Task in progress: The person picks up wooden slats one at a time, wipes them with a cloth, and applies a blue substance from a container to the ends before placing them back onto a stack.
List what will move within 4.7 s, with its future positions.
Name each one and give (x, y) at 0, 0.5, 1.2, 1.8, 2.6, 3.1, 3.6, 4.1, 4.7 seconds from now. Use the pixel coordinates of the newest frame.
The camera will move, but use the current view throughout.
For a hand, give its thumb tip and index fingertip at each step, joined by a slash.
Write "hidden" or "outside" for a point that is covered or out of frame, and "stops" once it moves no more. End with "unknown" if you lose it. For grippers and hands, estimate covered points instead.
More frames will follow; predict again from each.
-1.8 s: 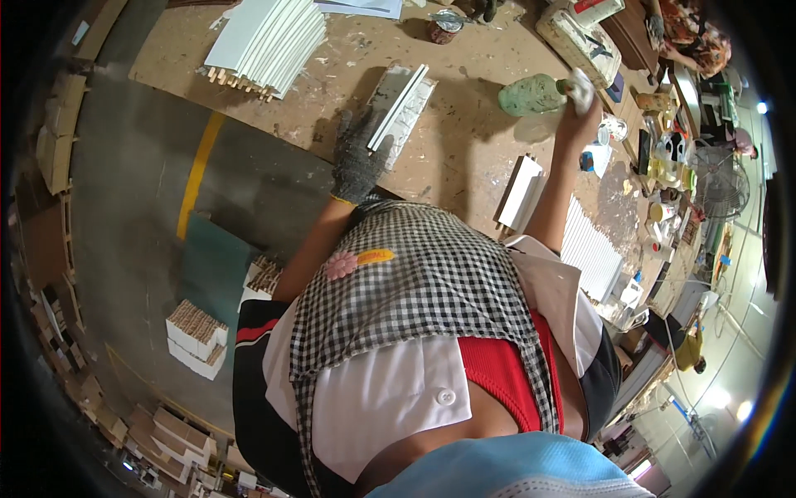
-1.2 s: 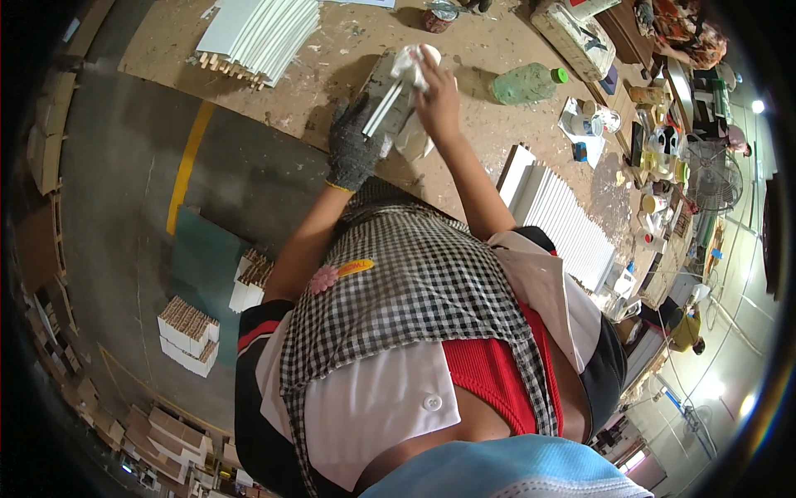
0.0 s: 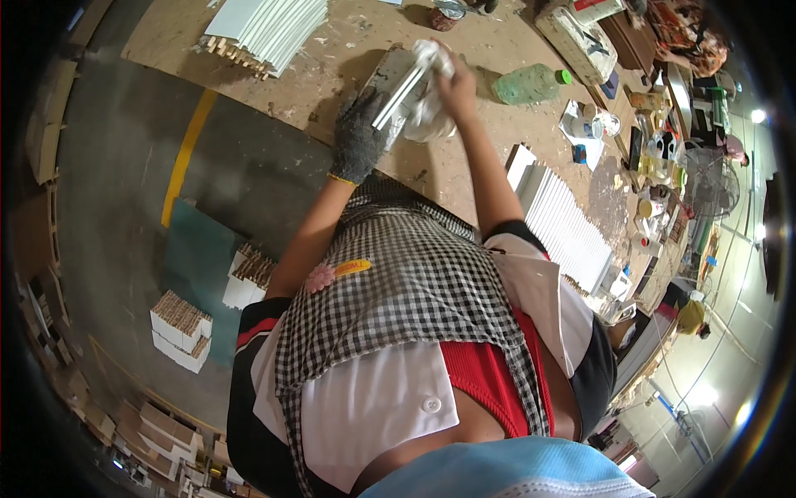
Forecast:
white wiping cloth: (428, 97) (380, 122) (409, 128) (416, 88) (492, 142) stops
small blue block: (578, 153) (578, 153) (578, 153) (578, 153) (576, 149) (498, 116) (437, 68) (362, 141) (362, 111)
bunch of white pegged slats: (399, 97) (385, 92) (387, 93) (383, 99) (368, 92) (363, 90) (373, 89) (381, 85) (395, 80)
left hand: (385, 116)/(382, 95) (356, 110)/(363, 100) (340, 103)/(369, 102) (343, 102)/(368, 95) (322, 102)/(340, 99) (321, 102)/(335, 98) (334, 101)/(347, 95) (340, 96)/(360, 96) (326, 98)/(361, 95)
right hand: (434, 73)/(436, 57) (385, 128)/(376, 94) (388, 143)/(371, 112) (400, 85)/(397, 69) (567, 152)/(573, 146) (491, 135)/(500, 108) (432, 83)/(440, 57) (378, 160)/(371, 122) (376, 120)/(347, 96)

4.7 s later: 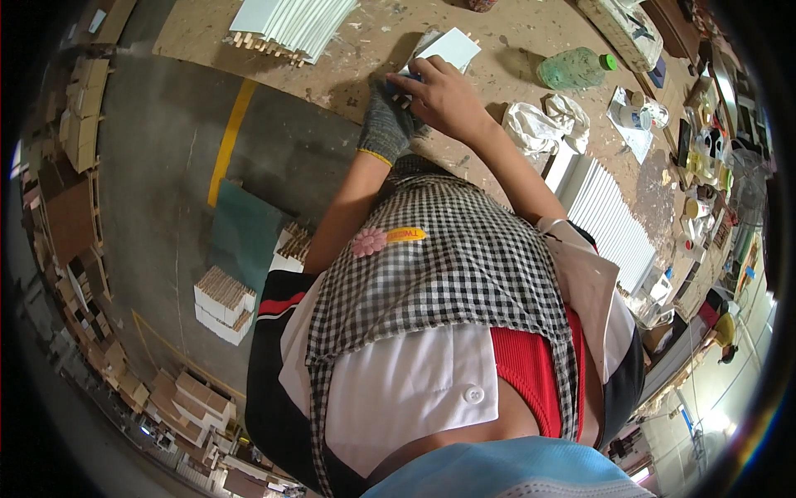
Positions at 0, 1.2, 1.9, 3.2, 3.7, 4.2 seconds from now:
small blue block: (408, 82) (494, 50) (493, 46) (479, 52) (489, 44) (492, 79)
bunch of white pegged slats: (440, 60) (429, 86) (425, 84) stops
left hand: (371, 77)/(406, 75) (399, 99)/(380, 81) (392, 101)/(380, 89) (399, 103)/(357, 76) (397, 102)/(359, 76) (384, 93)/(376, 86)
right hand: (422, 99)/(393, 74) (498, 62)/(492, 38) (492, 55)/(480, 37) (480, 68)/(474, 42) (491, 60)/(484, 39) (488, 96)/(494, 70)

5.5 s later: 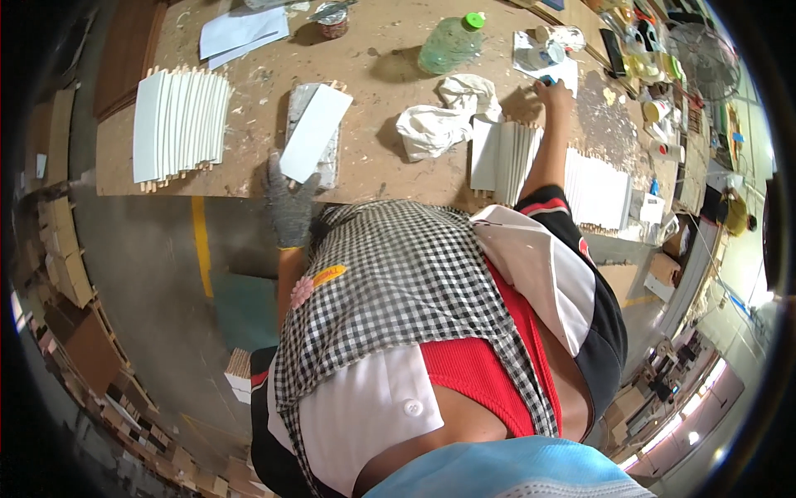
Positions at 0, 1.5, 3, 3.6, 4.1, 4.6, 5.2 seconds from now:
white wiping cloth: (445, 117) (353, 109) (478, 21) (475, 85) (501, 13) (364, 88) (320, 137)
bunch of white pegged slats: (316, 133) (329, 119) (326, 120) (325, 115) (332, 113) (325, 117) (329, 104)
green plastic bottle: (450, 45) (450, 45) (452, 44) (501, 33) (463, 40) (470, 37) (470, 37)
left hand: (318, 175)/(283, 154) (339, 152)/(310, 135) (333, 158)/(298, 142) (322, 181)/(270, 165) (341, 147)/(305, 127) (337, 147)/(306, 131) (335, 156)/(293, 134)
right hand: (535, 84)/(551, 85) (356, 115)/(344, 90) (468, 27)/(486, 10) (509, 60)/(491, 59) (477, 18)/(499, 8) (349, 101)/(343, 80) (326, 143)/(320, 136)

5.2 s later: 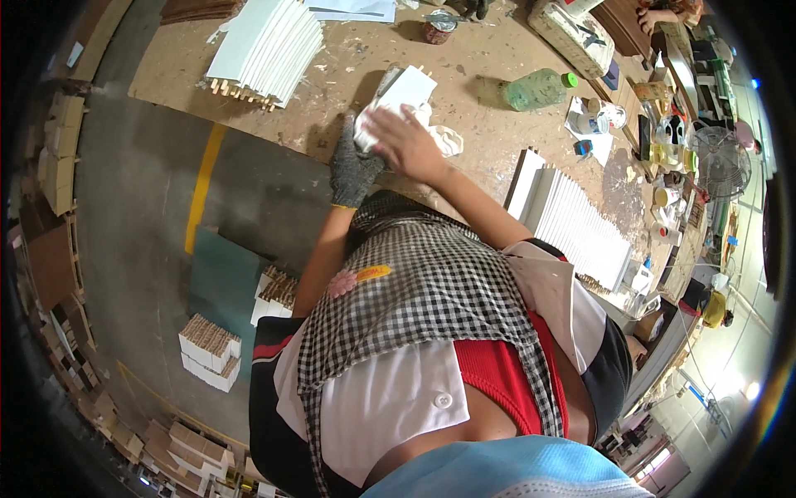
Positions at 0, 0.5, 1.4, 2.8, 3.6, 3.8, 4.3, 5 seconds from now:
white wiping cloth: (400, 128) (386, 111) (479, 145) (506, 251) (452, 144) (394, 141) (416, 81) (447, 100)
bunch of white pegged slats: (400, 102) (380, 121) (245, 31) (210, 39) stops
bunch of white pegged slats: (524, 183) (524, 183) (524, 183) (531, 179) (400, 121) (390, 113) (382, 122) (381, 121)
left hand: (388, 152)/(353, 116) (380, 158)/(368, 151) (248, 70)/(206, 56) (513, 210)/(524, 174) (375, 159)/(357, 124) (371, 163)/(344, 129) (388, 164)/(344, 124) (384, 169)/(338, 129)
right hand: (385, 137)/(382, 128) (391, 128)/(395, 124) (509, 112)/(488, 105) (543, 245)/(519, 227) (433, 144)/(443, 122) (363, 168)/(357, 139) (415, 82)/(414, 77) (448, 83)/(448, 69)

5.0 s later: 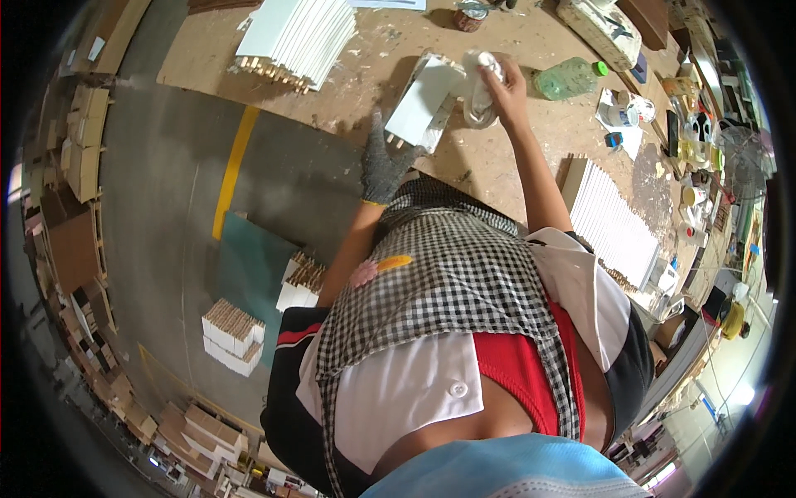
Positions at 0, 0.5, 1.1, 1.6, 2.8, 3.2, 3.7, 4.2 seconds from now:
white wiping cloth: (481, 87) (434, 77) (453, 101) (425, 90) (419, 135) (439, 91) (528, 137) (526, 132)
bunch of white pegged slats: (422, 102) (417, 105) (418, 98) (407, 116) (413, 107) (408, 117) (420, 128) (421, 118)
left hand: (423, 148)/(380, 112) (422, 144)/(383, 109) (389, 131)/(396, 131) (396, 133)/(404, 134) (397, 138)/(402, 133) (403, 147)/(399, 135) (382, 145)/(375, 126) (384, 111)/(360, 81)
right hand: (481, 71)/(481, 59) (428, 78)/(423, 58) (456, 68)/(455, 65) (421, 113)/(416, 88) (419, 145)/(406, 124) (422, 99)/(425, 91) (519, 86)/(518, 91) (606, 132)/(615, 146)

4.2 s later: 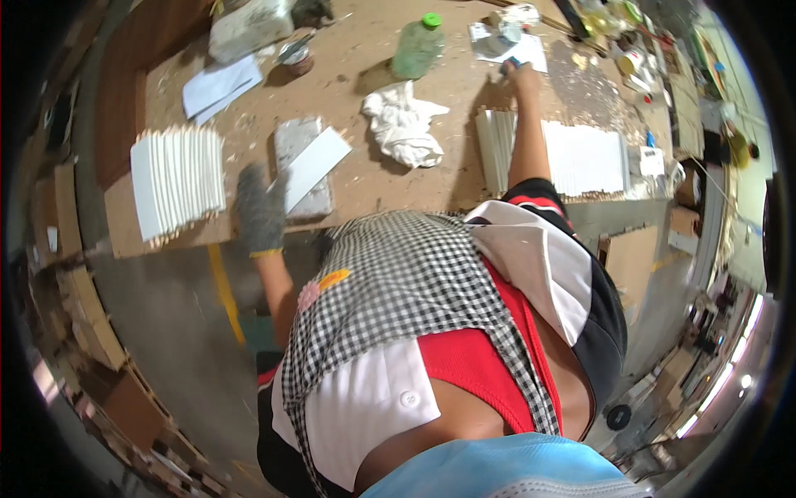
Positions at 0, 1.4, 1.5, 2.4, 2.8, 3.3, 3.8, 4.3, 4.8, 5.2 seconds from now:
small blue block: (510, 66) (328, 127) (328, 121) (362, 128) (346, 137) (327, 176) (330, 156) (305, 166) (311, 174) (331, 171)
bunch of white pegged slats: (312, 168) (312, 168) (312, 169) (317, 159) (320, 154) (321, 137) stops
left hand: (287, 178)/(258, 165) (335, 173)/(313, 144) (336, 173)/(313, 144) (319, 199)/(284, 181) (323, 205)/(283, 187) (326, 193)/(296, 169) (326, 179)/(303, 161) (325, 184)/(289, 168) (307, 178)/(288, 166) (325, 180)/(283, 171)
right hand: (504, 64)/(522, 70) (349, 118)/(324, 122) (351, 116)/(325, 119) (382, 135)/(366, 115) (366, 140)/(349, 122) (352, 168)/(328, 167) (354, 151)/(331, 147) (334, 152)/(304, 155) (339, 161)/(308, 163) (359, 162)/(331, 165)

